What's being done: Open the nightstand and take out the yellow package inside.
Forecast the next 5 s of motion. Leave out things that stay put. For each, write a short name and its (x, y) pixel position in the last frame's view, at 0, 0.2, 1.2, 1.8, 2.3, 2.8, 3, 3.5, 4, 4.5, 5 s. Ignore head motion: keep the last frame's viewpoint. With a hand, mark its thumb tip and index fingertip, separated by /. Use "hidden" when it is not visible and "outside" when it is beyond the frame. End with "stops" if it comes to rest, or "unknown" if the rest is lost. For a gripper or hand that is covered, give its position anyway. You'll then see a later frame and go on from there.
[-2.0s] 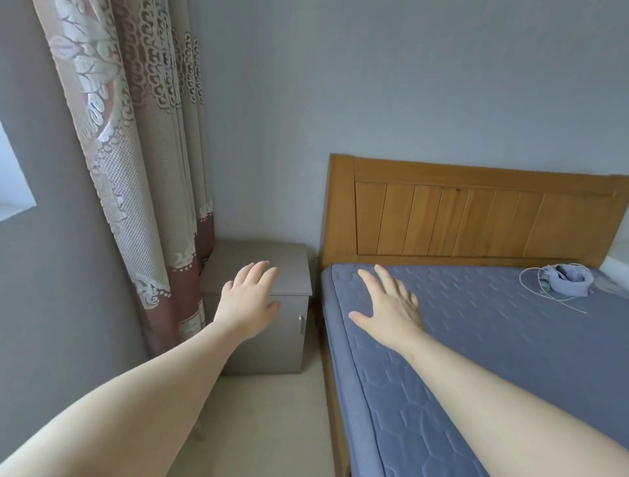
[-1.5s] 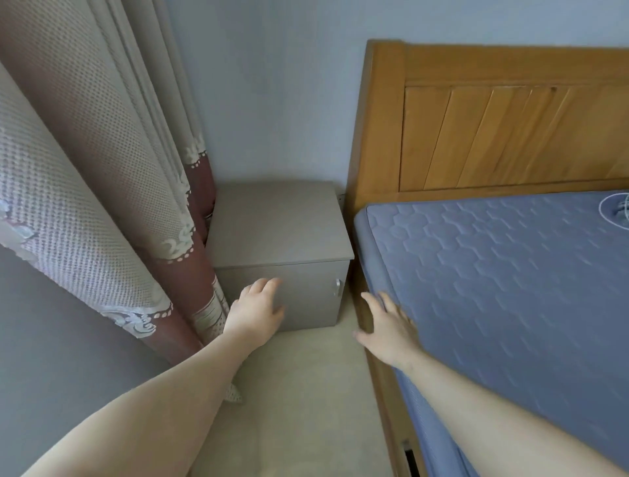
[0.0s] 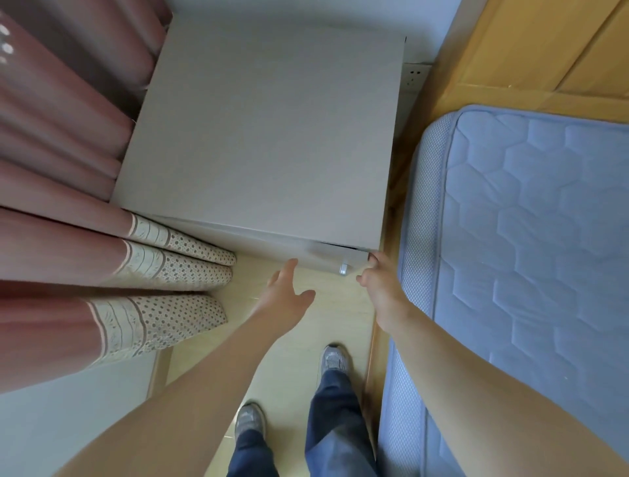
grey nightstand door: (265, 247) (260, 254) (192, 288) (183, 253) stops
bunch of yellow and white packets: hidden hidden (310, 219) (310, 219) (310, 219) (310, 219) (310, 219) (309, 220) (279, 227) (276, 242) (275, 240)
left hand: (310, 288)/(296, 254) (308, 299)/(295, 278) (90, 442)/(101, 415) (147, 369)/(160, 356) (251, 279)/(256, 276) (259, 245)/(262, 240) (249, 252)/(251, 241) (270, 236)/(261, 222) (263, 238)/(265, 227) (255, 242)/(248, 233) (272, 244)/(264, 235)
right hand: (366, 279)/(360, 254) (369, 300)/(357, 281) (167, 442)/(166, 431) (205, 378)/(205, 371) (274, 298)/(271, 295) (284, 243)/(283, 240) (289, 247)/(287, 245) (306, 232)/(325, 217) (282, 246)/(292, 224) (288, 260)/(288, 239) (282, 255)/(281, 232)

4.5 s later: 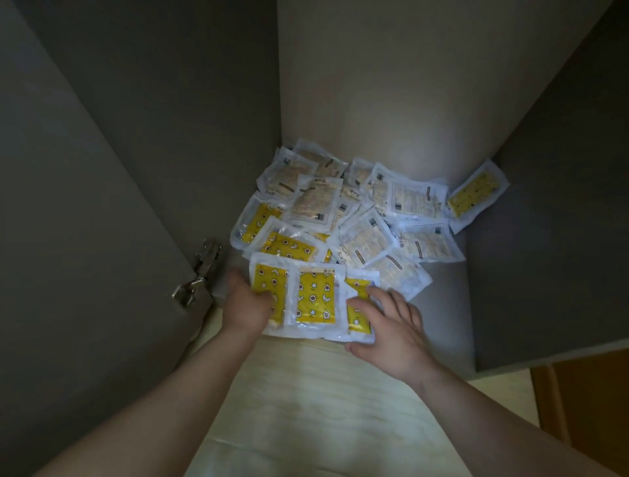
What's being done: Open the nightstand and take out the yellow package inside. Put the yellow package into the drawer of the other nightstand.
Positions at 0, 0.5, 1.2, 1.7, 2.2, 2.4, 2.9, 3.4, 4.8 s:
bunch of yellow and white packets: (314, 297) (312, 294) (286, 312) (288, 320) hidden hidden hidden hidden hidden
left hand: (271, 291)/(258, 270) (310, 299)/(290, 281) (272, 318)/(277, 317) (253, 331)/(258, 343) unknown
right hand: (344, 342)/(344, 293) (327, 330)/(332, 277) (321, 324)/(311, 326) (392, 317)/(375, 333) unknown

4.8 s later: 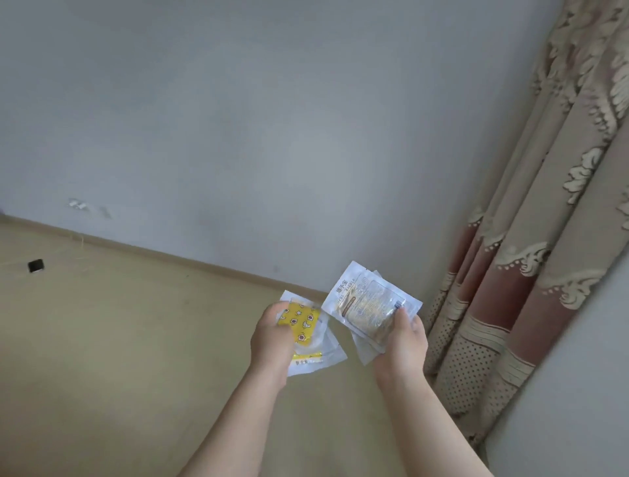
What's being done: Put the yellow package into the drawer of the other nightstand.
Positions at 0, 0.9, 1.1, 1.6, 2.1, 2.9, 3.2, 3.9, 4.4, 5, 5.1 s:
bunch of yellow and white packets: (339, 320) (160, 212) (127, 205) (63, 176) outside outside outside outside outside hidden hidden
left hand: (278, 332)/(289, 300) (145, 214)/(152, 206) (111, 201)/(115, 197) (46, 179)/(35, 167) outside outside outside outside outside unknown
right hand: (394, 309)/(385, 302) (164, 199)/(163, 190) (121, 194)/(132, 196) (66, 169)/(67, 174) outside outside outside outside outside unknown

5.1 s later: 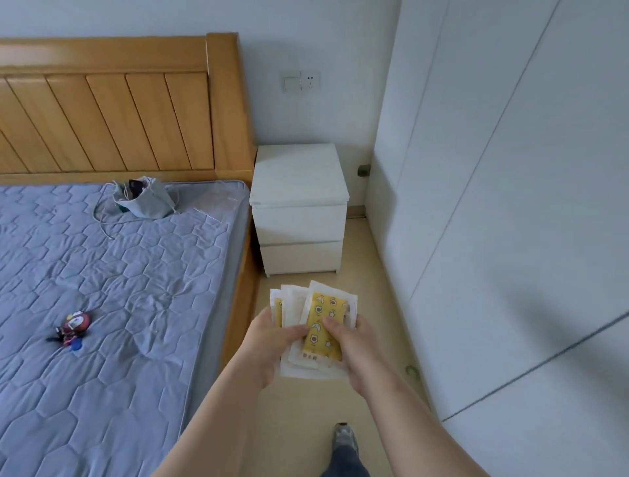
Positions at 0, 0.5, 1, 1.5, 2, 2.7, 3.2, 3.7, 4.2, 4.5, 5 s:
bunch of yellow and white packets: (314, 329) (286, 231) (265, 205) (271, 220) (272, 229) (293, 252) (287, 274) (294, 275) stops
white nightstand drawer: (300, 223) (300, 223) (300, 223) (305, 218) (304, 230) (302, 246) stops
left hand: (313, 322)/(304, 308) (280, 212)/(274, 205) (261, 183)/(256, 180) (270, 198)/(267, 197) (271, 203)/(268, 204) (289, 225)/(285, 226) (281, 250)/(279, 249) (274, 249)/(270, 243) (276, 251)/(280, 242) (277, 251)/(279, 242) (282, 251)/(281, 242)
right hand: (320, 314)/(325, 310) (310, 197)/(307, 203) (301, 192)/(303, 190) (309, 209)/(309, 200) (306, 207)/(311, 219) (294, 222)/(298, 222) (289, 247)/(291, 243) (299, 249)/(301, 247) (293, 250)/(296, 250) (292, 251)/(295, 250) (296, 252)/(300, 250)

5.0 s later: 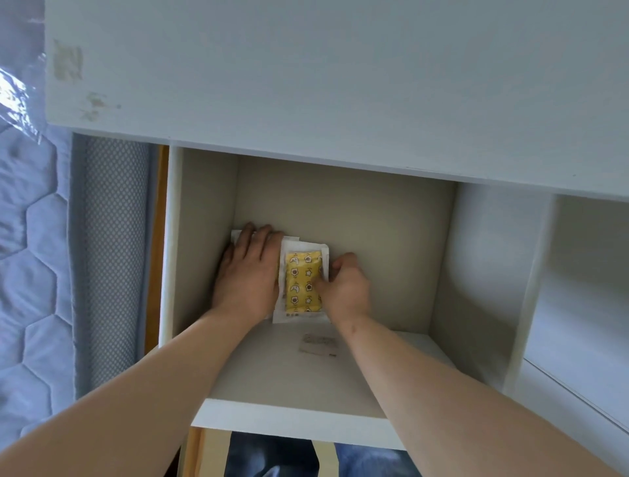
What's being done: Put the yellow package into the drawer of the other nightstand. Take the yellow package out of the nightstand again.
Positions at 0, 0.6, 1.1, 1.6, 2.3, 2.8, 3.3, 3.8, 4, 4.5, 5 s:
left hand: (275, 269)/(278, 223) (279, 283)/(276, 228) outside/(443, 267) unknown
right hand: (318, 275)/(330, 268) (322, 272)/(354, 255) outside/(604, 380) unknown

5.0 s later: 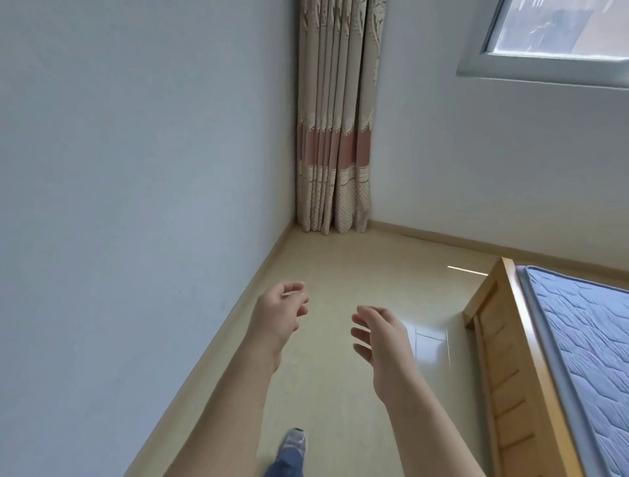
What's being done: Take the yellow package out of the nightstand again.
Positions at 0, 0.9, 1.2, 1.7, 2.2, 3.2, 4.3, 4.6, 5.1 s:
left hand: (304, 288)/(311, 283) (443, 145)/(447, 141) (470, 136)/(474, 133) (546, 131)/(551, 129) outside outside outside outside outside
right hand: (357, 305)/(355, 306) (461, 151)/(461, 149) (487, 144)/(486, 143) (558, 140)/(557, 138) outside outside outside outside outside

